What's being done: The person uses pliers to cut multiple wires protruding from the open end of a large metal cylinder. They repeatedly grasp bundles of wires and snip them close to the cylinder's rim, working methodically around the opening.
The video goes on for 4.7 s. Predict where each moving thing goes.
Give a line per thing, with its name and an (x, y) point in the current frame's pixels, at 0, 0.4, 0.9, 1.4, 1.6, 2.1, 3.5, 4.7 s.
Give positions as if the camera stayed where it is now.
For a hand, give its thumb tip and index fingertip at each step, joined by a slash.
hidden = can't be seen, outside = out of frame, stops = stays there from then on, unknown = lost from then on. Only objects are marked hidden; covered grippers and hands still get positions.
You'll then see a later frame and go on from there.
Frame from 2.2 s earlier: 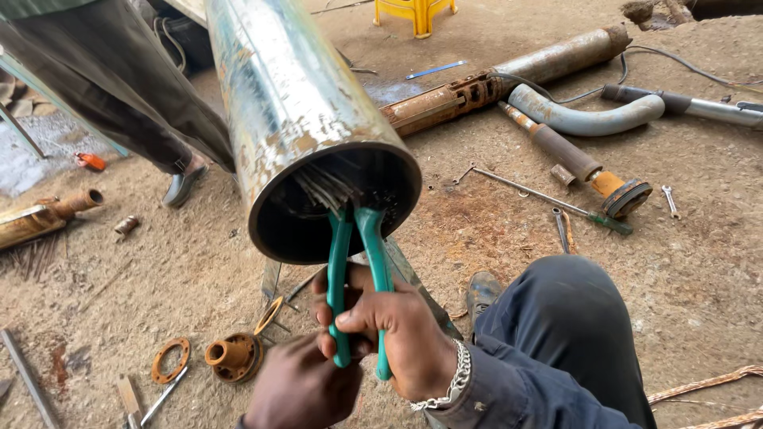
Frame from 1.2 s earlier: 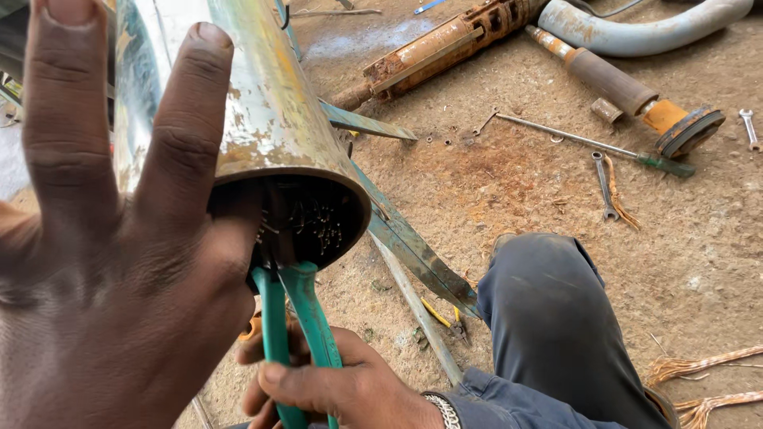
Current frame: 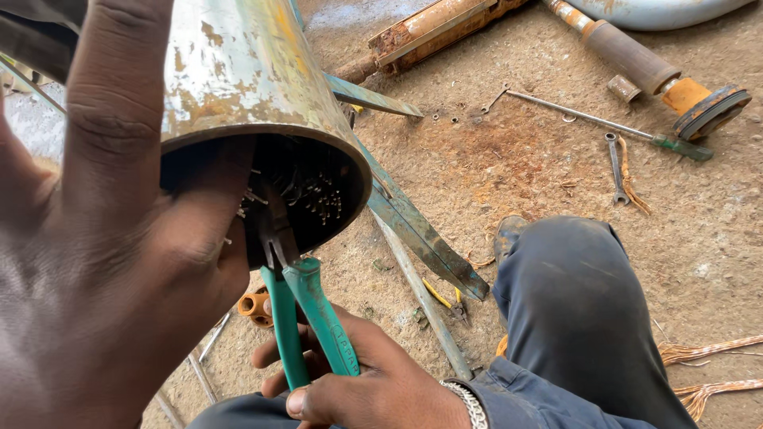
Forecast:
green-handled cutting pliers: (298, 298) (294, 293) (292, 277) (289, 318) (302, 316) (315, 306) (278, 269) (285, 308)
left hand: (213, 209)/(205, 156) (215, 203)/(190, 153) (220, 193)/(180, 143) (212, 209)/(153, 161) (216, 210)/(170, 152) (175, 223)/(171, 170) (224, 200)/(208, 187) (187, 233)/(167, 204)
right hand: (310, 404)/(271, 312) (298, 391)/(257, 308) (280, 349)/(255, 306) (262, 360)/(270, 380) (293, 378)/(288, 387) (293, 347)/(278, 345) (285, 368)/(219, 318) (280, 389)/(244, 354)

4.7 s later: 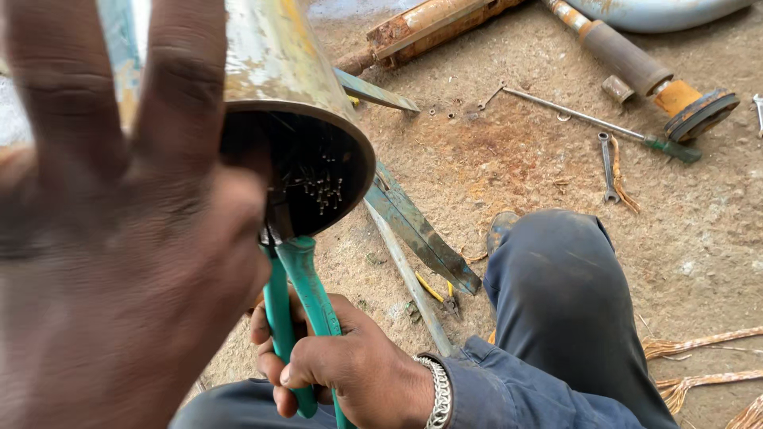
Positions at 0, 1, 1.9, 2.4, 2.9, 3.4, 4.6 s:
green-handled cutting pliers: (298, 292) (284, 259) (290, 240) (292, 253) (290, 252) (292, 247) (501, 306)
left hand: (199, 218)/(179, 189) (251, 202)/(225, 165) (276, 213)/(233, 156) (266, 130)/(191, 120) (253, 148)/(211, 114) (234, 165)/(211, 143) (309, 213)/(335, 205)
right hand: (297, 370)/(258, 338) (285, 345)/(223, 285) (287, 302)/(247, 289) (293, 332)/(257, 296) (284, 329)/(249, 294) (262, 257)/(250, 293) (476, 339)/(462, 347)

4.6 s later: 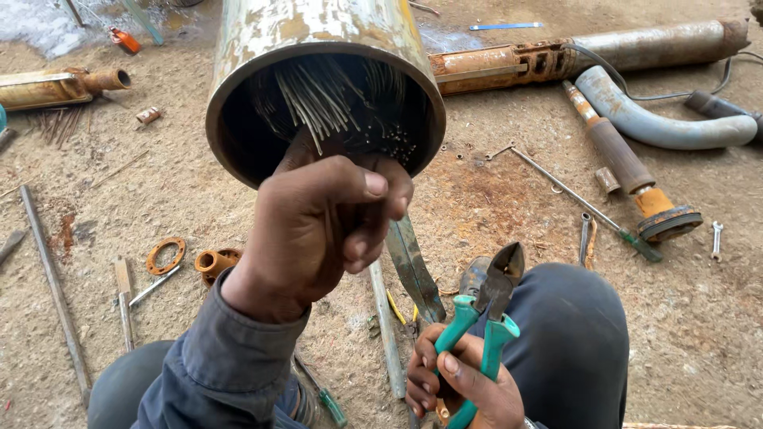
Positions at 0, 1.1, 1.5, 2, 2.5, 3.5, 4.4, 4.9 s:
green-handled cutting pliers: (479, 331) (399, 332) (326, 249) (350, 209) (370, 190) (325, 223) (377, 335) (418, 333)
left hand: (349, 191)/(369, 193) (363, 245)/(350, 123) (289, 162)/(300, 113) (293, 182)/(301, 116) (285, 188)/(311, 106) (278, 136)/(265, 89) (282, 115)/(256, 104) (353, 201)/(377, 153)
right hand: (451, 353)/(432, 360) (369, 371)/(356, 349) (310, 323)/(287, 239) (333, 266)/(306, 210) (330, 237)/(317, 191) (304, 294)/(279, 255) (354, 363)/(344, 352) (404, 345)/(385, 357)

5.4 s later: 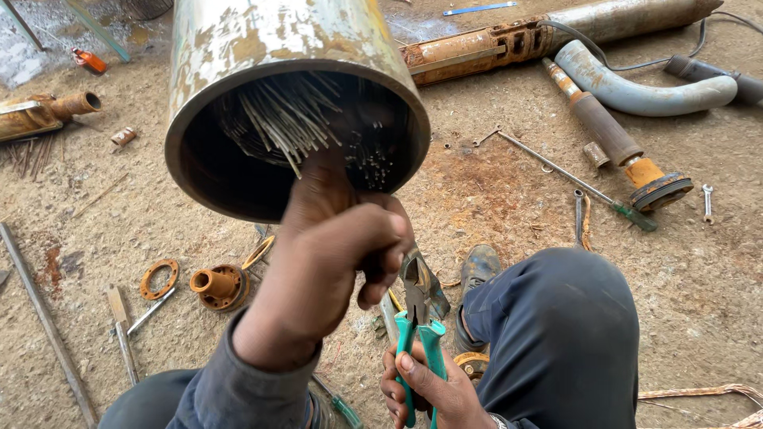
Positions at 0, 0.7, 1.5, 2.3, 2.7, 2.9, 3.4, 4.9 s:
green-handled cutting pliers: (418, 343) (371, 353) (376, 305) (329, 285) (328, 226) (331, 220) (380, 324) (356, 304)
left hand: (376, 235)/(381, 157) (388, 186)/(379, 65) (292, 116)/(324, 29) (256, 124)/(227, 72) (270, 117)/(206, 63) (257, 119)/(200, 69) (342, 192)/(294, 162) (158, 237)/(124, 174)
right hand: (405, 358)/(390, 369) (372, 339)/(341, 337) (401, 412)/(316, 297) (333, 366)/(269, 307) (325, 295)/(265, 235) (335, 289)/(274, 234) (393, 416)/(329, 339) (377, 395)/(306, 328)

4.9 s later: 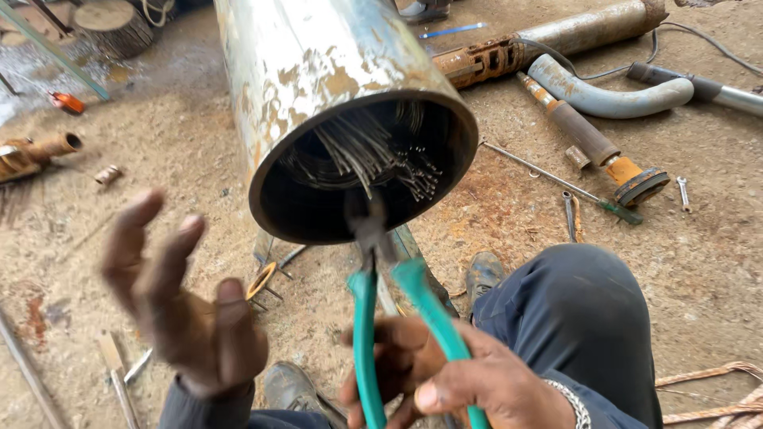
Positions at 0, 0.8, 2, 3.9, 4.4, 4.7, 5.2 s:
green-handled cutting pliers: (399, 312) (391, 239) (373, 268) hidden (420, 394) (426, 395) (447, 363)
left hand: (223, 260)/(194, 203) (261, 288)/(251, 239) (284, 298)/(265, 254) (386, 220)/(389, 200) (309, 207)/(310, 258) (313, 203)/(321, 262) (257, 195)/(330, 262)
right hand: (435, 395)/(349, 341) (402, 297)/(331, 254) (390, 348)/(322, 292) unknown

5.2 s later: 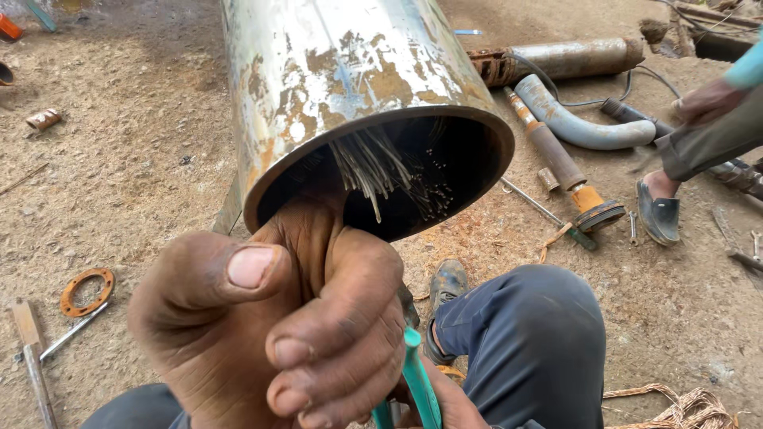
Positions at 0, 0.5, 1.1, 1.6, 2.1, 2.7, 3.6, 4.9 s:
green-handled cutting pliers: (411, 375) (419, 301) (392, 241) (377, 262) (377, 276) (378, 251) (392, 357) (405, 361)
left hand: (264, 204)/(349, 302) (229, 224)/(335, 266) (210, 236)/(371, 184) (180, 247)/(307, 195) (263, 184)/(384, 184) (258, 194)/(272, 251) (380, 260)/(398, 201) (426, 211)/(442, 247)
right hand: (378, 325)/(368, 289) (393, 341)/(372, 286) (391, 341)/(370, 274) (374, 361)/(368, 321) (349, 365)/(326, 307) (362, 292)/(352, 273) (371, 397)/(370, 345) outside/(405, 413)

